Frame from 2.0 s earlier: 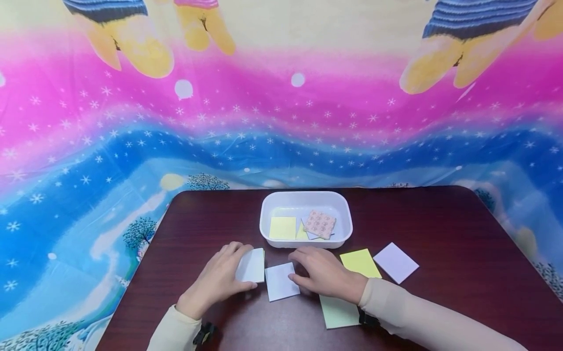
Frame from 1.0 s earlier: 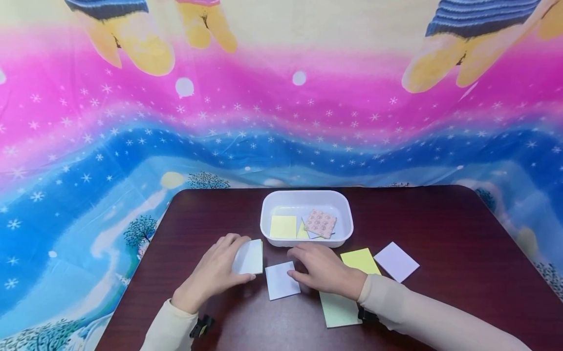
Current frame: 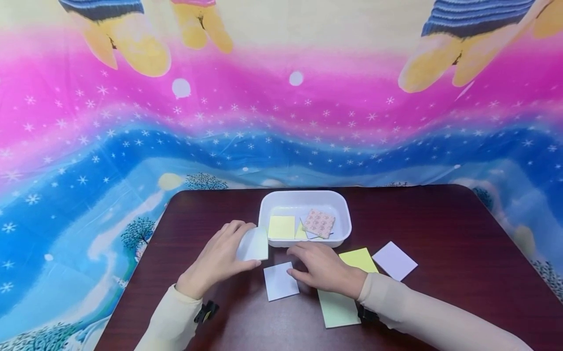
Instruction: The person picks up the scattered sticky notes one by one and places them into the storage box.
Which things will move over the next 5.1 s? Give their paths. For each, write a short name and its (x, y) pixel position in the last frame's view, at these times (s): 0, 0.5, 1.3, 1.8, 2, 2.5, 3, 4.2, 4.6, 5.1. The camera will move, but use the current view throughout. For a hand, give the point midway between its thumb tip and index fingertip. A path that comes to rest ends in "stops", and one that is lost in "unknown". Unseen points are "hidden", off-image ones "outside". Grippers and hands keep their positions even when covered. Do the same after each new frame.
pale blue-white sticky note pad: (252, 245) (258, 237) (264, 228) (267, 225) (268, 225) (272, 222) (276, 219) (283, 216) (284, 218) (285, 221)
left hand: (259, 245) (266, 237) (270, 229) (273, 226) (274, 225) (277, 223) (282, 220) (289, 217) (291, 218) (292, 222)
right hand: (290, 264) (291, 264) (291, 261) (293, 259) (293, 256) (296, 248) (300, 243) unknown

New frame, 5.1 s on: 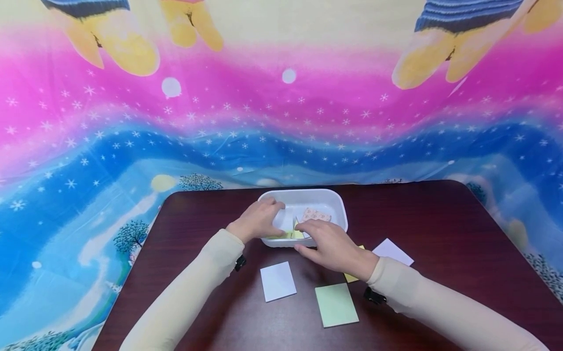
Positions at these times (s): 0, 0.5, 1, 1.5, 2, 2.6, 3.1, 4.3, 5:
left hand: (288, 221) (288, 224) (288, 224) (289, 220) (288, 219) (287, 215) (287, 215) (291, 224) (293, 234)
right hand: (298, 238) (298, 238) (298, 237) (298, 238) (298, 238) (298, 239) (300, 239) (309, 244) (314, 251)

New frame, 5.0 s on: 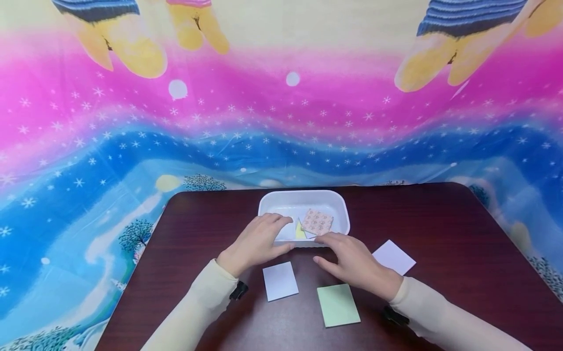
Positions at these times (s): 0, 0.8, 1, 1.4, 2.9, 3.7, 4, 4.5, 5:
left hand: (296, 234) (300, 245) (300, 248) (302, 252) (318, 267) (325, 273) (326, 273) (330, 278) (336, 279)
right hand: (317, 251) (322, 258) (325, 260) (328, 263) (353, 266) (373, 262) (379, 260) (387, 257) (395, 256)

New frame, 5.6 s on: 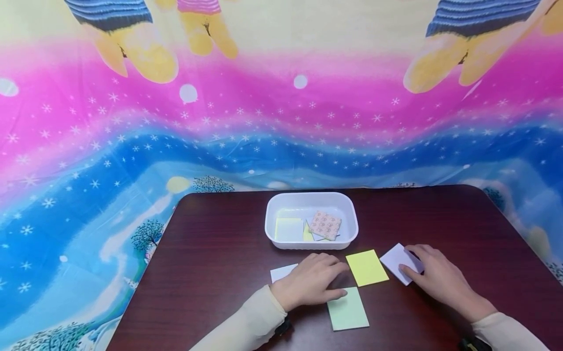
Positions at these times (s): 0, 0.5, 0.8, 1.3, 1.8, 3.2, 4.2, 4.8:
pale pink-lilac sticky note pad: (402, 263) (402, 263) (401, 263) (401, 263) (402, 261) (404, 254) (404, 249) (402, 246)
right hand: (408, 259) (403, 260) (401, 263) (402, 264) (404, 262) (408, 261) (413, 250) (411, 247)

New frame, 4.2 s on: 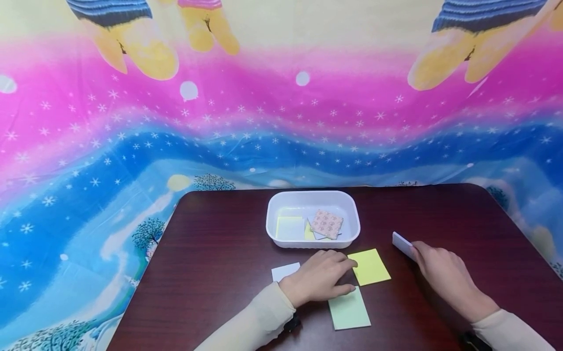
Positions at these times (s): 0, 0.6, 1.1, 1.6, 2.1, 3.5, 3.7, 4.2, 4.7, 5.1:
pale pink-lilac sticky note pad: (407, 249) (404, 246) (401, 243) (397, 237) (391, 231) (362, 217) (359, 217) (348, 215) (339, 213) (332, 213)
left hand: (359, 278) (360, 272) (359, 265) (362, 259) (358, 247) (333, 233) (331, 232) (322, 229) (316, 226) unknown
right hand: (415, 250) (414, 247) (411, 244) (407, 239) (400, 233) (372, 220) (368, 219) (357, 215) (346, 213) (339, 212)

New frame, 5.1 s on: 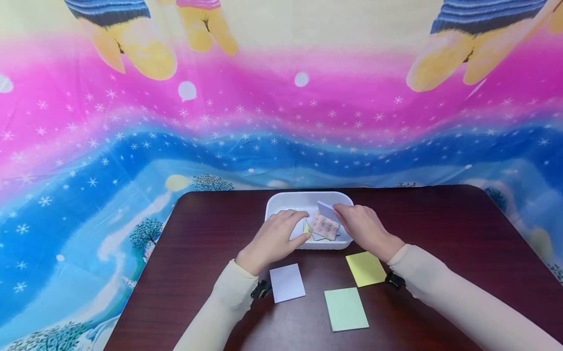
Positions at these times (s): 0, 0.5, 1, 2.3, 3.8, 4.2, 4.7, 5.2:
pale pink-lilac sticky note pad: (331, 214) (326, 217) (323, 220) (324, 223) stops
right hand: (338, 213) (331, 214) (330, 218) (322, 228) (319, 227) (319, 229) (320, 235) (321, 244)

